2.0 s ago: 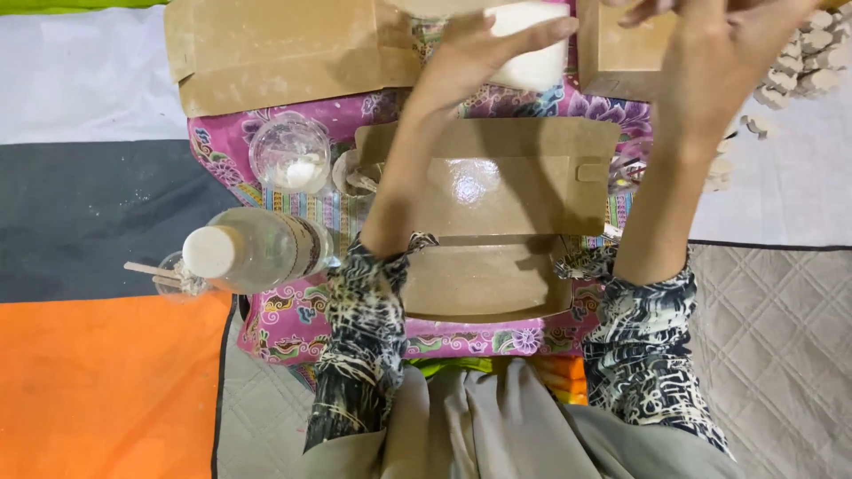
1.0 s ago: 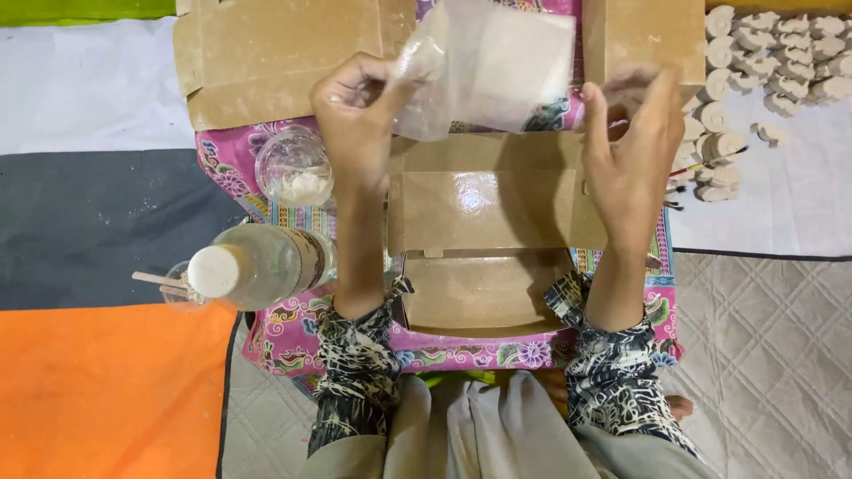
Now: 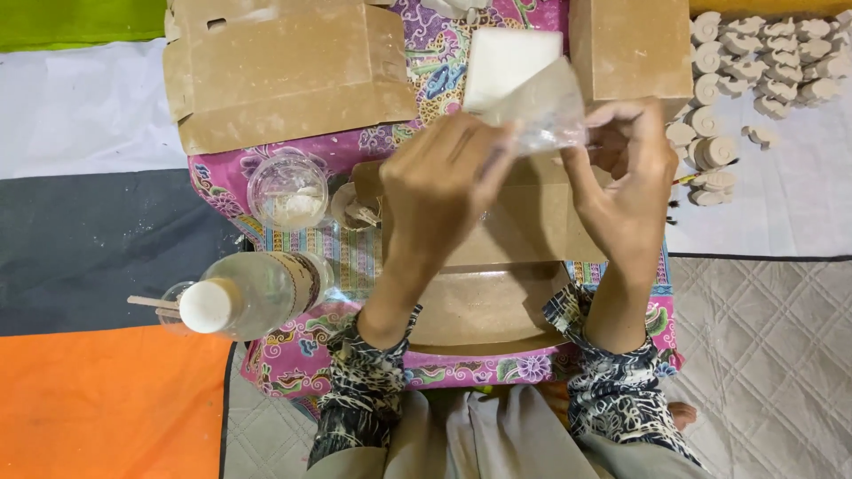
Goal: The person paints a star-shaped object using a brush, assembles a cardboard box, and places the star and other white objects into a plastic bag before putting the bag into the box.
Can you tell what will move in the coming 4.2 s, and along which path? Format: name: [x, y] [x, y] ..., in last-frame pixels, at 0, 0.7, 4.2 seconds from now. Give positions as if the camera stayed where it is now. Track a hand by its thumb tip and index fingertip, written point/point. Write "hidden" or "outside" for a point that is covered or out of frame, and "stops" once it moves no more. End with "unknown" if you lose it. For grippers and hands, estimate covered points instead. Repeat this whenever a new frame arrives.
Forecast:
clear plastic bag: [539, 113] [571, 203] [444, 198]
left hand: [500, 125]/[494, 125] [470, 161]/[501, 77] [416, 171]/[417, 162]
right hand: [562, 140]/[593, 117] [582, 222]/[561, 181] unknown

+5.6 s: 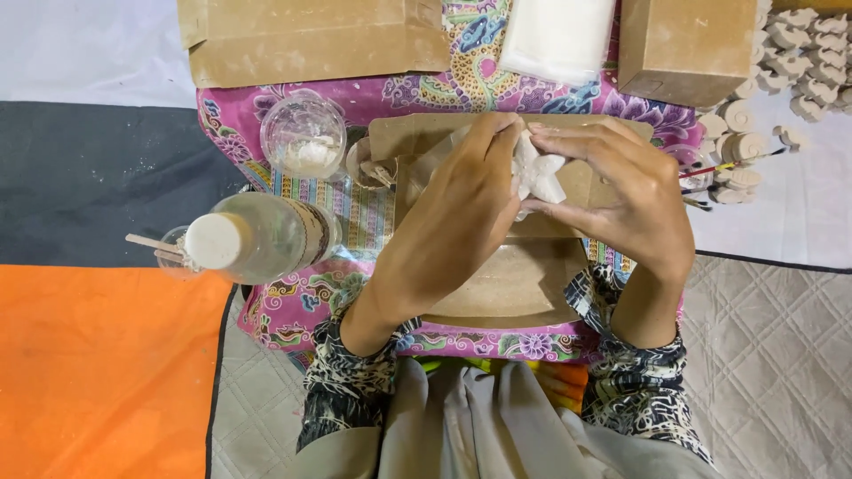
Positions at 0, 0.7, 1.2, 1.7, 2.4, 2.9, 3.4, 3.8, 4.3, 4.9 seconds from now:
clear plastic bag: [439, 162] [503, 213] [414, 205] [510, 235] [511, 248] [509, 250] [514, 244] [515, 227] [522, 223] [557, 190]
white plaster star: [537, 170] [523, 207] [527, 221] [541, 238] [531, 210] [532, 223] [526, 208] [528, 204] [530, 207] [539, 250]
left hand: [516, 196]/[520, 127] [490, 185]/[499, 149] [509, 211]/[518, 173] [505, 267]/[509, 242] [509, 231]/[523, 204] [509, 238]/[531, 204] [513, 231]/[525, 192] [527, 228]/[529, 186] [532, 232]/[540, 211] [531, 255]/[558, 226]
right hand: [530, 207]/[536, 141] [538, 235]/[526, 182] [543, 236]/[530, 185] [573, 261]/[554, 207] [580, 202]/[540, 176] [587, 260]/[563, 230] [578, 200]/[583, 193] [539, 175]/[530, 170] [553, 140]/[545, 149] [599, 99]/[596, 102]

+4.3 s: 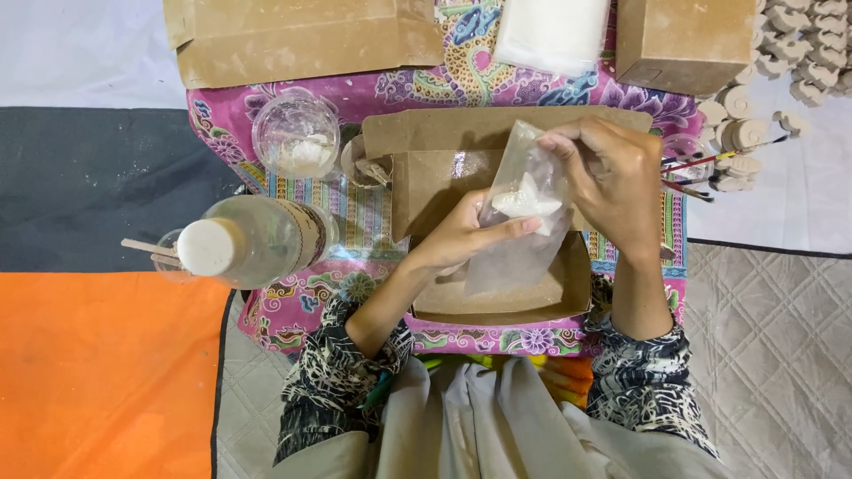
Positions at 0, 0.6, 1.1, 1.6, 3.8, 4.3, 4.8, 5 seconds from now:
clear plastic bag: [519, 220] [555, 185] [558, 178] [503, 189] [468, 236] [449, 238] [444, 266] [447, 257]
white plaster star: [527, 202] [536, 246] [498, 238] [459, 238] [417, 285] [405, 289] [404, 303] [403, 299]
white plaster seashell: hidden hidden hidden hidden hidden [545, 171] [537, 228] [524, 222]
left hand: [530, 229]/[537, 206] [529, 252]/[556, 221] [505, 263]/[493, 217] [453, 250]/[453, 247] [409, 285]/[419, 265] [398, 285]/[413, 258] [398, 303]/[417, 280] [390, 300]/[410, 282]
right hand: [550, 134]/[542, 143] [597, 91]/[594, 94] [589, 158]/[643, 106] [585, 141]/[611, 145] outside [529, 216]/[543, 124] [549, 275]/[511, 199] [546, 240]/[505, 185]

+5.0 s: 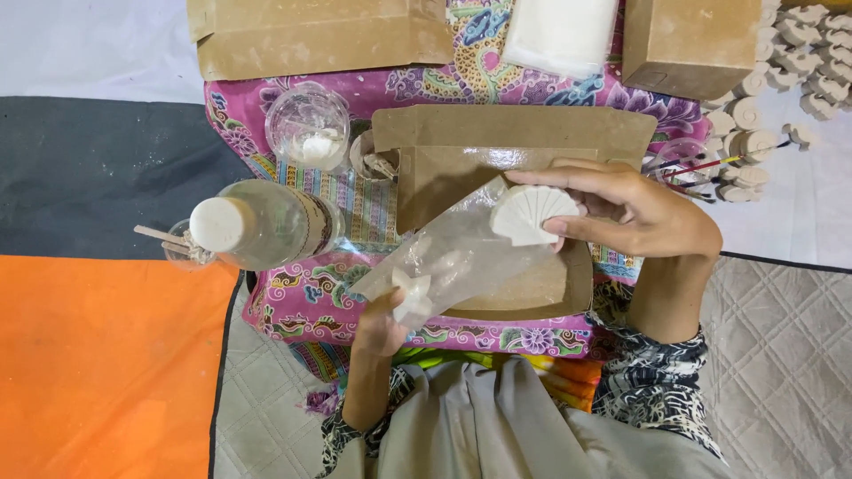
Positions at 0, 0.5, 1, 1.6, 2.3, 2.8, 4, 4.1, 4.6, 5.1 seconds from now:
clear plastic bag: [455, 255] [456, 260] [448, 263] [441, 261] [428, 258] [451, 277] [471, 282] [473, 282] [503, 283] [489, 260]
white plaster star: [411, 295] [414, 302] [418, 303] [421, 293] [415, 293] [420, 312] [443, 317] [444, 317] [455, 316] [447, 309]
white plaster seashell: [534, 214] [510, 223] [484, 225] [460, 228] [434, 234] [463, 258] [475, 279] [478, 279] [514, 284] [480, 268]
left hand: [398, 296]/[418, 279] [379, 302]/[412, 279] [380, 297]/[445, 228] [400, 290]/[432, 221] [379, 278]/[421, 220] [412, 273]/[472, 287] [405, 285]/[463, 250] [407, 283]/[465, 250] [411, 302]/[470, 284] [432, 299]/[462, 262]
right hand: [556, 233]/[516, 177] [541, 215]/[514, 188] [516, 212]/[489, 183] [486, 237]/[471, 204] [483, 255]/[461, 215] [539, 280]/[526, 290] [526, 272]/[504, 251] [526, 268]/[508, 252] [574, 260]/[591, 250] [543, 267]/[507, 215]

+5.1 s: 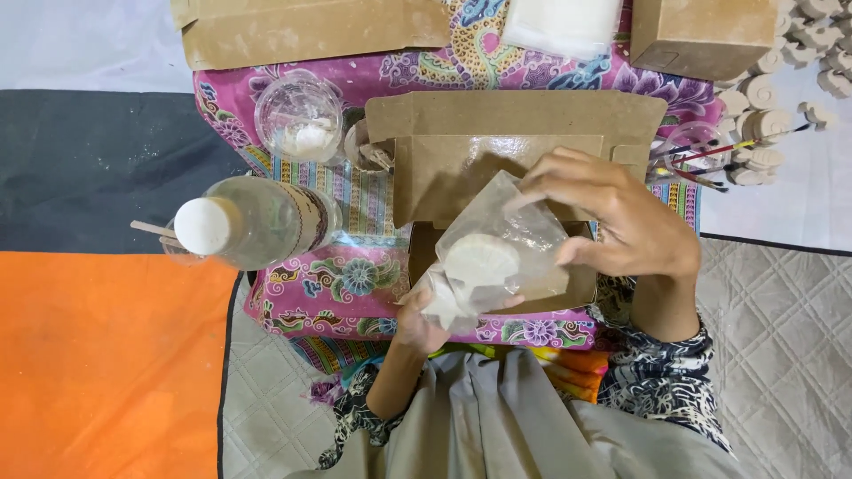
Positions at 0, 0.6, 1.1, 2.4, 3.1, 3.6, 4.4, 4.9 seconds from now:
clear plastic bag: [490, 253] [475, 254] [463, 230] [491, 244] [489, 246] [465, 231] [466, 241] [479, 243]
white plaster star: [447, 302] [442, 293] [442, 274] [458, 298] [458, 308] [439, 304] [435, 304] [444, 303]
white plaster seashell: [481, 261] [478, 252] [462, 215] [482, 260] [471, 262] [442, 255] [445, 256] [456, 257]
left hand: [432, 293]/[463, 254] [455, 303]/[460, 241] [439, 268]/[464, 253] [439, 291]/[473, 246] [447, 289]/[478, 243] [420, 270]/[455, 239] [427, 275]/[450, 239] [437, 273]/[465, 243]
right hand: [544, 261]/[508, 206] [498, 249]/[489, 219] [477, 211]/[470, 192] [553, 244]/[552, 233] [544, 191]/[542, 185] outside [543, 41]/[545, 32] unknown

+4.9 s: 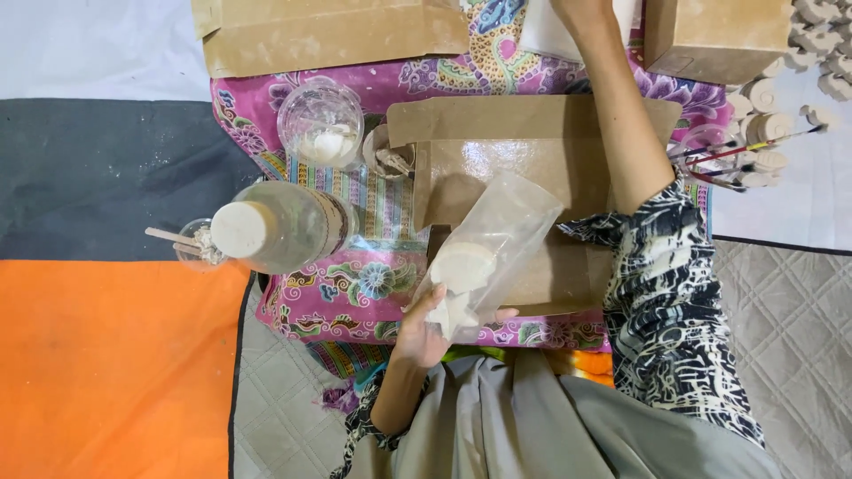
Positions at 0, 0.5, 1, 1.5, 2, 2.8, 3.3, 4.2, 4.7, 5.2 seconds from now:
clear plastic bag: [486, 253] [483, 250] [465, 259] [466, 265] [478, 272] [465, 268] [477, 270] [476, 270] [484, 269] [484, 279]
white plaster star: [451, 313] [448, 311] [430, 316] [430, 319] [439, 322] [428, 314] [448, 325] [449, 325] [455, 327] [460, 331]
white plaster seashell: [463, 266] [458, 266] [441, 270] [444, 275] [458, 277] [445, 270] [461, 279] [459, 279] [464, 281] [473, 286]
white plaster dolphin: hidden hidden [568, 140] [539, 206] [511, 244] [493, 244] [502, 239] [496, 245] [499, 248] [512, 259]
left hand: [445, 282]/[472, 253] [444, 292]/[466, 253] [426, 294]/[444, 254] [428, 300]/[446, 257] [435, 304]/[463, 256] [378, 282]/[443, 231] [383, 275]/[467, 226] [397, 269]/[468, 229] [401, 270]/[483, 236] [414, 257]/[496, 240]

